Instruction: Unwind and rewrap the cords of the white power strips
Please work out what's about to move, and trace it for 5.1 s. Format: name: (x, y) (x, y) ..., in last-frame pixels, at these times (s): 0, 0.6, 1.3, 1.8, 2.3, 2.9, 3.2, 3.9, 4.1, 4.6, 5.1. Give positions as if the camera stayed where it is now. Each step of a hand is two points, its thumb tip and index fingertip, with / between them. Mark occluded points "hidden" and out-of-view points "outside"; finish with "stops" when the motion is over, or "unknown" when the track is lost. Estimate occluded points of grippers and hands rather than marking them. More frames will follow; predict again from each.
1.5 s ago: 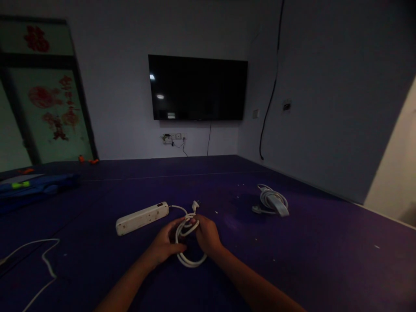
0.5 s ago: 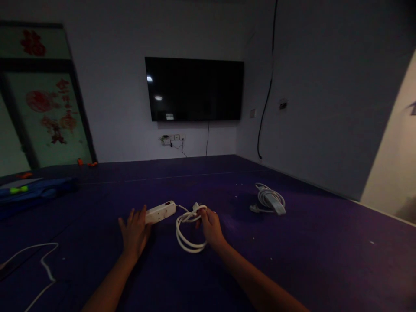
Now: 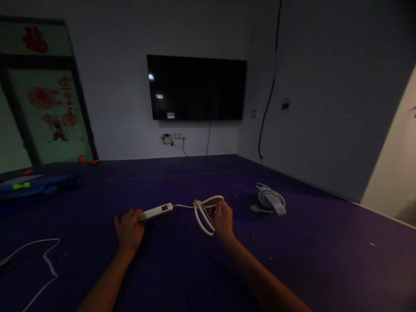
left hand: (140, 220)/(142, 214) (141, 225)/(143, 221) (206, 243)/(198, 208) (199, 239)/(197, 212) (197, 233)/(201, 214) (189, 224)/(190, 206) (185, 225)/(183, 203) unknown
right hand: (218, 198)/(212, 208) (213, 202)/(214, 211) (202, 217)/(193, 214) (198, 222)/(189, 219) (188, 235)/(181, 238) (177, 259)/(177, 258) (170, 274)/(169, 271) (185, 232)/(178, 222) (188, 227)/(179, 222) (176, 256)/(170, 262) (169, 274)/(157, 259)

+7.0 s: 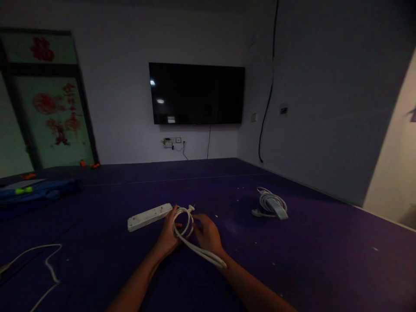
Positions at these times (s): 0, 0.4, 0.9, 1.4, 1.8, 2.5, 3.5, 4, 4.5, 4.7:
right hand: (195, 226)/(190, 219) (203, 215)/(200, 218) (200, 212)/(199, 220) (179, 245)/(184, 246) (173, 255)/(179, 253) (188, 261)/(179, 240) (200, 236)/(191, 234) (195, 235)/(187, 233) (201, 231)/(191, 225) (201, 232)/(191, 225)

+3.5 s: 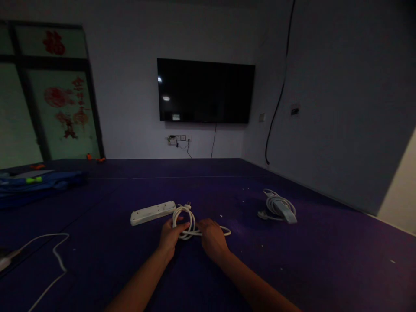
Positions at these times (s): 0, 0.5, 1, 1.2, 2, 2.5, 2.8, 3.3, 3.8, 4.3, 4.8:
white power strip with coiled cord: (153, 212) (151, 212) (151, 213) (151, 213) (151, 213) (151, 213) (151, 213) (152, 213) (154, 212) (166, 214) (178, 214)
left hand: (189, 223)/(182, 217) (189, 223)/(183, 217) (189, 218)/(191, 224) (186, 216)/(190, 224) (175, 210)/(176, 219) (184, 214)/(187, 223) (175, 215)/(175, 215) (152, 218)/(144, 207) (153, 216)/(150, 208) (163, 206)/(170, 217) (171, 211)/(182, 210)
right hand: (204, 234)/(195, 232) (199, 233)/(191, 231) (205, 230)/(195, 223) (205, 231)/(195, 223) (197, 236)/(195, 237) (191, 236)/(193, 234) (193, 236)/(196, 234) (208, 225)/(205, 225) (211, 220)/(205, 220) (222, 205)/(218, 205) (215, 204)/(212, 205)

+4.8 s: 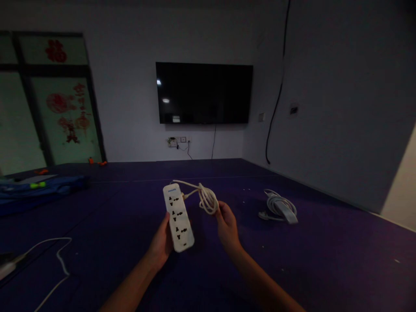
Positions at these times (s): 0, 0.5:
right hand: (215, 206)/(212, 207) (198, 222)/(195, 227)

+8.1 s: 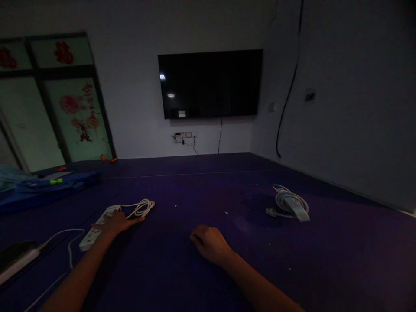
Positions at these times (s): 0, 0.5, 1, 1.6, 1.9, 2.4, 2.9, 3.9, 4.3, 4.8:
white power strip with blue sockets: (292, 203) (292, 203) (292, 203) (292, 203) (292, 203) (289, 200) (287, 194) (199, 213) (193, 218) (191, 222)
right hand: (194, 238)/(191, 241) (194, 238)/(190, 241) (195, 233)/(193, 236) (255, 202)/(256, 192) (276, 205)/(293, 197) (290, 207)/(301, 203) (287, 201)/(297, 196) (219, 233)/(207, 222) (211, 242)/(199, 231) (203, 260)/(192, 238)

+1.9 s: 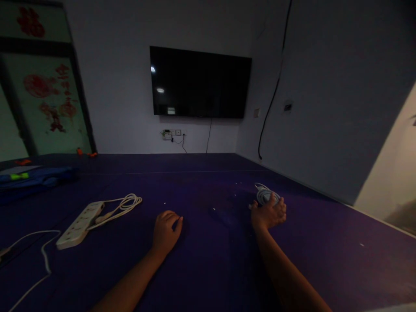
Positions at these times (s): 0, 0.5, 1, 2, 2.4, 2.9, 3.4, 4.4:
white power strip with blue sockets: (267, 198) (268, 196) (267, 190) (192, 208) (186, 213) (183, 217) (184, 222) (190, 230)
left hand: (182, 218)/(183, 221) (185, 219)/(185, 227) (183, 218)/(183, 226) (196, 226)/(195, 212) (190, 222)/(192, 217) (186, 223)/(184, 215) (187, 220)/(187, 217) (191, 232)/(194, 227)
right hand: (257, 200)/(272, 193) (268, 202)/(277, 198) (266, 196)/(275, 193) (209, 226)/(198, 217) (201, 235)/(190, 225) (192, 252)/(182, 233) (197, 249)/(190, 245) (212, 209)/(214, 211)

